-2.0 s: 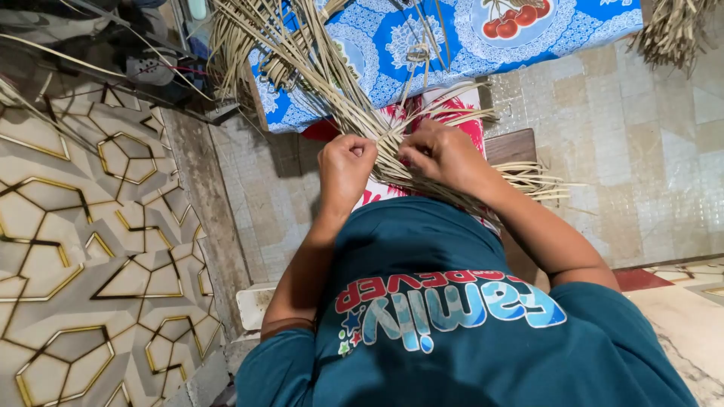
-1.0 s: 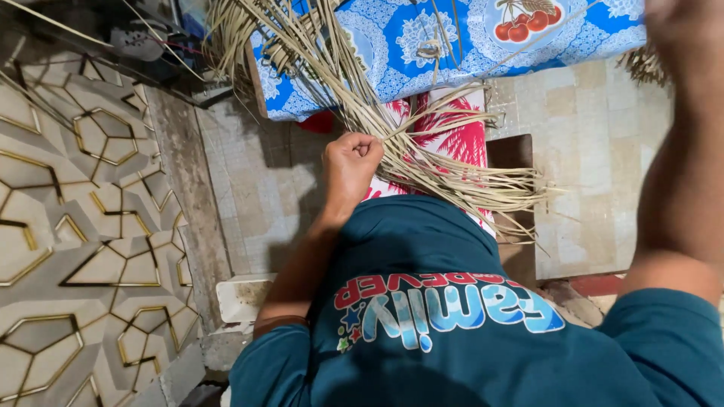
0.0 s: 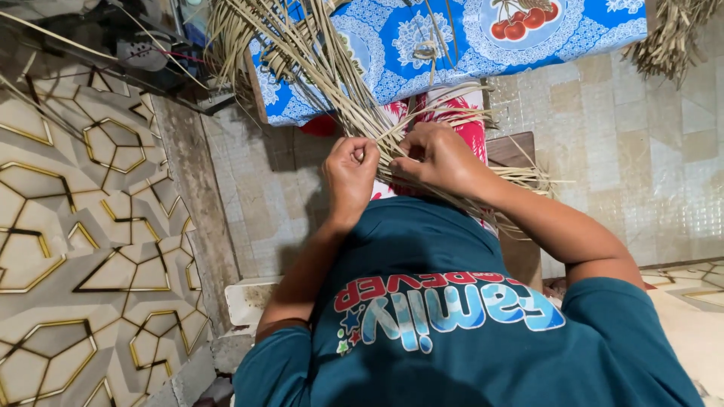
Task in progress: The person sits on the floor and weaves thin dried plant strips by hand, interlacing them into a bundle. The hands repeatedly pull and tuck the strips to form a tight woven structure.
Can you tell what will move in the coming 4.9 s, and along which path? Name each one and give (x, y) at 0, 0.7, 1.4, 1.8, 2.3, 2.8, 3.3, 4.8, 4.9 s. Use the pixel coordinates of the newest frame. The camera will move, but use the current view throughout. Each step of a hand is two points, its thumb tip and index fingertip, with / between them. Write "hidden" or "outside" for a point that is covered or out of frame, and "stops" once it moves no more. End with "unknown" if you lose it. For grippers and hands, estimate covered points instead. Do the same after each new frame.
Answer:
right hand: (397, 168)/(406, 160) (390, 152)/(383, 130) (398, 142)/(388, 139) (400, 150)/(404, 144) (392, 146)/(393, 137) (395, 149)/(391, 137) (385, 149)/(380, 146) (377, 147)/(376, 145) (377, 150)/(377, 145)

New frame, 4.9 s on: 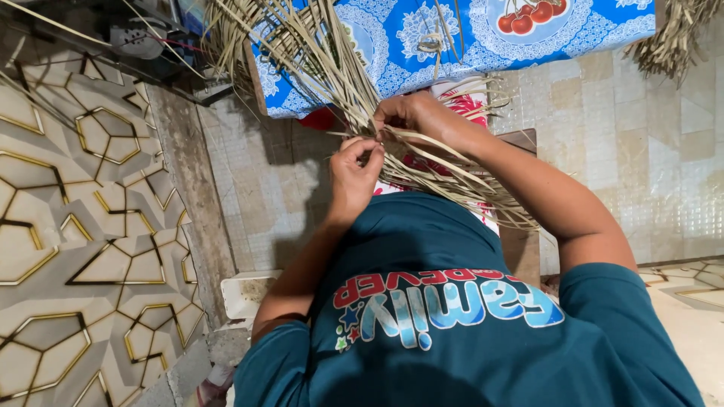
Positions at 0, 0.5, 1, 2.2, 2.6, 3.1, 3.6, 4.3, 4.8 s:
right hand: (380, 143)/(380, 137) (395, 165)/(393, 159) (384, 145)/(379, 139) (399, 160)/(396, 156) (389, 134)/(390, 138) (378, 140)/(377, 137) (395, 160)/(397, 156) (385, 178)/(388, 153) (607, 174)/(596, 190)

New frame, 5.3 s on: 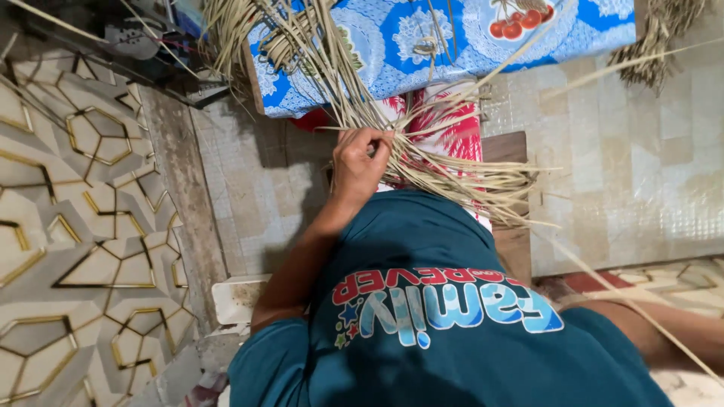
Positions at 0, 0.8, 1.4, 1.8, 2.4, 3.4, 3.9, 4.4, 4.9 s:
single dried plant strip: (452, 27) (452, 27) (452, 27) (452, 27) (434, 31) (452, 80) (430, 120) (266, 125) (397, 179)
left hand: (389, 135)/(386, 146) (353, 77)/(357, 85) (309, 90)/(324, 100) (350, 134)/(348, 134) (394, 128)/(398, 117) (427, 151)/(432, 148) (347, 83)/(350, 79) (92, 65)/(107, 64) (398, 176)/(406, 161)
right hand: (641, 250)/(628, 242) (389, 177)/(388, 167) (390, 178)/(389, 167) (446, 104)/(441, 104) (435, 72)/(434, 69) (438, 156)/(440, 152) (453, 187)/(457, 192) (456, 190)/(454, 193) (410, 169)/(407, 163)

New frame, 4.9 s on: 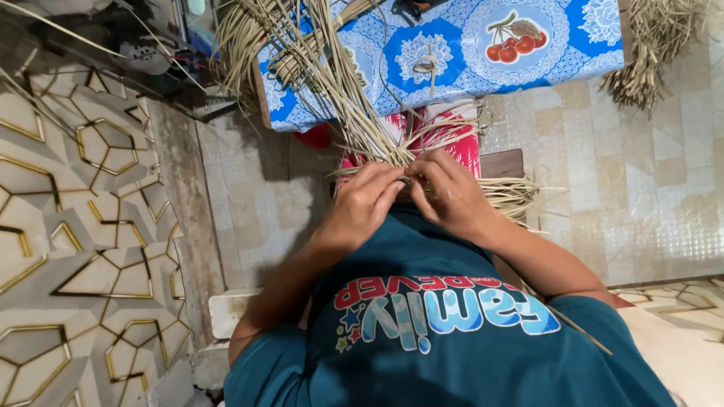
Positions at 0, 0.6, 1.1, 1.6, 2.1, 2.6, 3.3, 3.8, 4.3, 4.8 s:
single dried plant strip: (404, 177) (471, 114) (471, 89) hidden hidden hidden hidden hidden hidden hidden
left hand: (400, 186)/(408, 171) (366, 170)/(370, 165) (374, 161)/(375, 159) (378, 163)/(378, 158) (381, 161)/(381, 156) (383, 161)/(382, 159) (382, 167)/(381, 165) (378, 163)/(378, 158) (384, 167)/(384, 162) (381, 166)/(384, 166)
right hand: (412, 179)/(409, 173) (587, 60)/(580, 59) unknown

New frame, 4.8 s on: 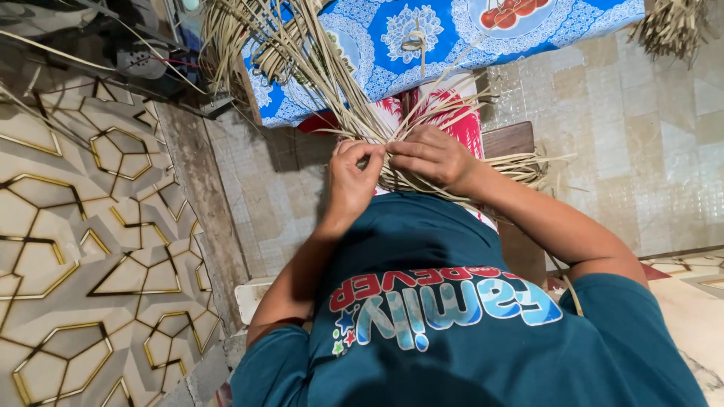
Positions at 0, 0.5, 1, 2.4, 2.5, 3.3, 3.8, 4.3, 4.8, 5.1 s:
woven bundle of dried plant strips: (389, 158) (386, 160) (385, 158) (394, 159) (394, 156) (381, 156) (388, 155) (371, 152) (388, 141) (413, 158)
left hand: (379, 152)/(383, 151) (374, 156)/(374, 160) (371, 156)/(374, 158) (382, 143)/(378, 153) (383, 143)/(379, 154) (236, 24)/(243, 23) (381, 149)/(375, 149) (352, 135)/(347, 144) (319, 133)/(319, 139) (409, 153)/(446, 129)
right hand: (401, 167)/(392, 161) (374, 135)/(371, 135) (374, 141)/(374, 140) (686, 246)/(692, 251) (561, 165)/(559, 167) (388, 192)/(391, 187) (392, 179)/(396, 172) (391, 208)/(423, 150) (446, 169)/(438, 165) (485, 160)/(465, 152)

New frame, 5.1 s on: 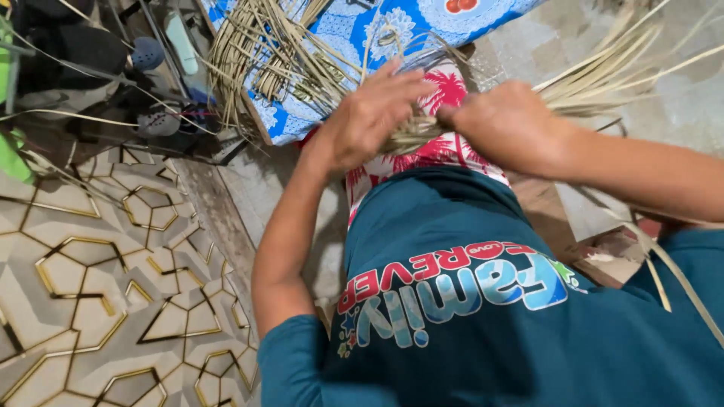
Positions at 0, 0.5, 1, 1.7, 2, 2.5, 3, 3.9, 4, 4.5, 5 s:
woven bundle of dried plant strips: (409, 127) (408, 117) (406, 131) (402, 141) (398, 150) (397, 155) (395, 154) (395, 153) (395, 154) (396, 153) (394, 100)
left hand: (403, 110)/(431, 89) (419, 168)/(394, 82) (414, 166)/(400, 114) (391, 189)/(370, 126) (373, 181)/(363, 148) (371, 176)/(369, 161) (360, 173)/(360, 161) (394, 190)/(363, 144) (399, 190)/(369, 141) (398, 193)/(361, 134) (352, 142)/(381, 5)
right hand: (476, 118)/(456, 115) (515, 97)/(499, 99) (488, 126)/(462, 113) (465, 142)/(445, 124) (459, 151)/(440, 139) (456, 158)/(439, 145) (458, 156)/(437, 145) (457, 156)/(435, 144) (457, 155)/(434, 144) (456, 155)/(434, 144) (472, 119)/(460, 110)

